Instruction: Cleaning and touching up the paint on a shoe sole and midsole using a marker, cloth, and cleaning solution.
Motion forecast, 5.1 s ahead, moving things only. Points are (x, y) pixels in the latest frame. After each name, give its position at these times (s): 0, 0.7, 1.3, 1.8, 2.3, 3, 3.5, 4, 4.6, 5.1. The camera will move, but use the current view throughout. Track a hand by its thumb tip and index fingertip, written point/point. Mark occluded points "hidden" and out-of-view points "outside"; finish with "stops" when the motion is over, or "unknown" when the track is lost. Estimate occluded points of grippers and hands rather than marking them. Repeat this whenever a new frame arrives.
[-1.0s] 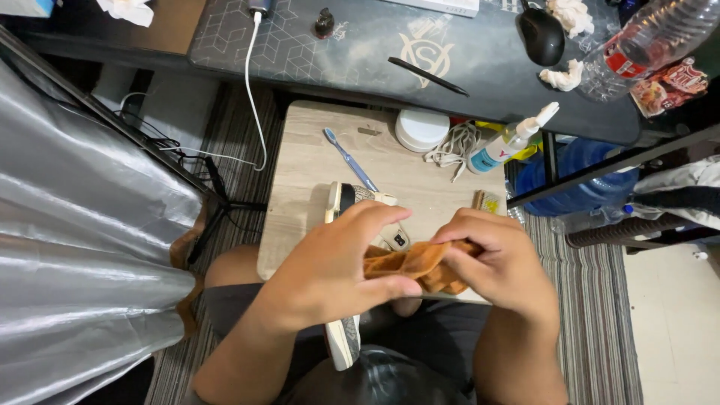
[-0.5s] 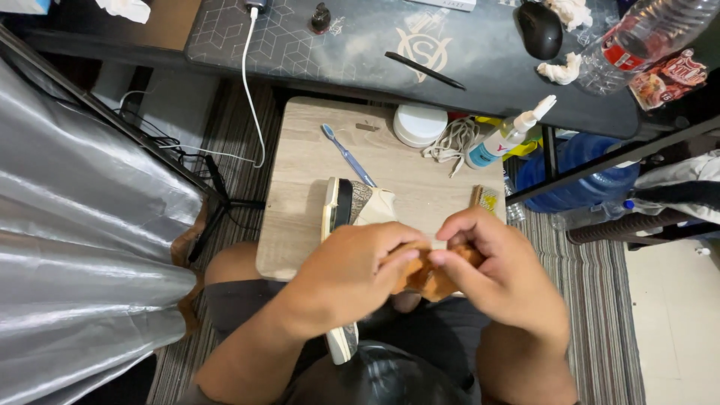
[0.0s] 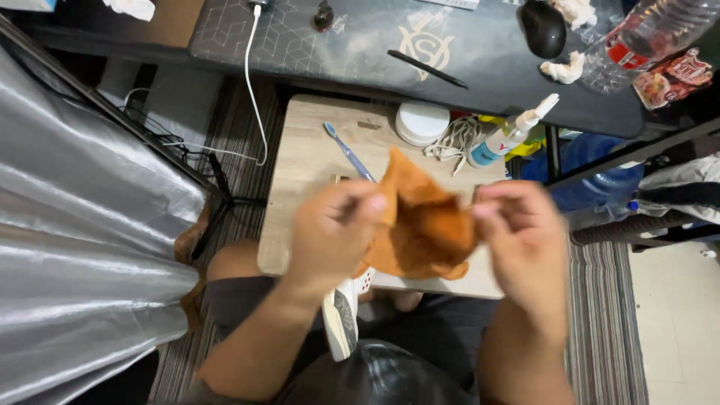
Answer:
orange cloth: (416, 223) (402, 219) (400, 211) (393, 217) (412, 239) (409, 236) (432, 206) (420, 164) (436, 158) (408, 198)
left hand: (383, 190)/(381, 194) (419, 230)/(427, 222) (424, 238)/(432, 218) (424, 246)/(442, 231) (392, 233)/(417, 221) (337, 174)/(374, 182) (311, 116)/(354, 105) (342, 83)/(358, 81) (328, 91)/(318, 53) (328, 174)/(323, 168)
right hand: (476, 206)/(483, 191) (423, 223)/(433, 215) (434, 229)/(437, 235) (450, 248)/(438, 241) (449, 238)/(455, 225) (500, 288)/(506, 251) (582, 276)/(649, 248) (570, 139)/(600, 145) (627, 138)/(625, 119) (603, 163)/(606, 143)

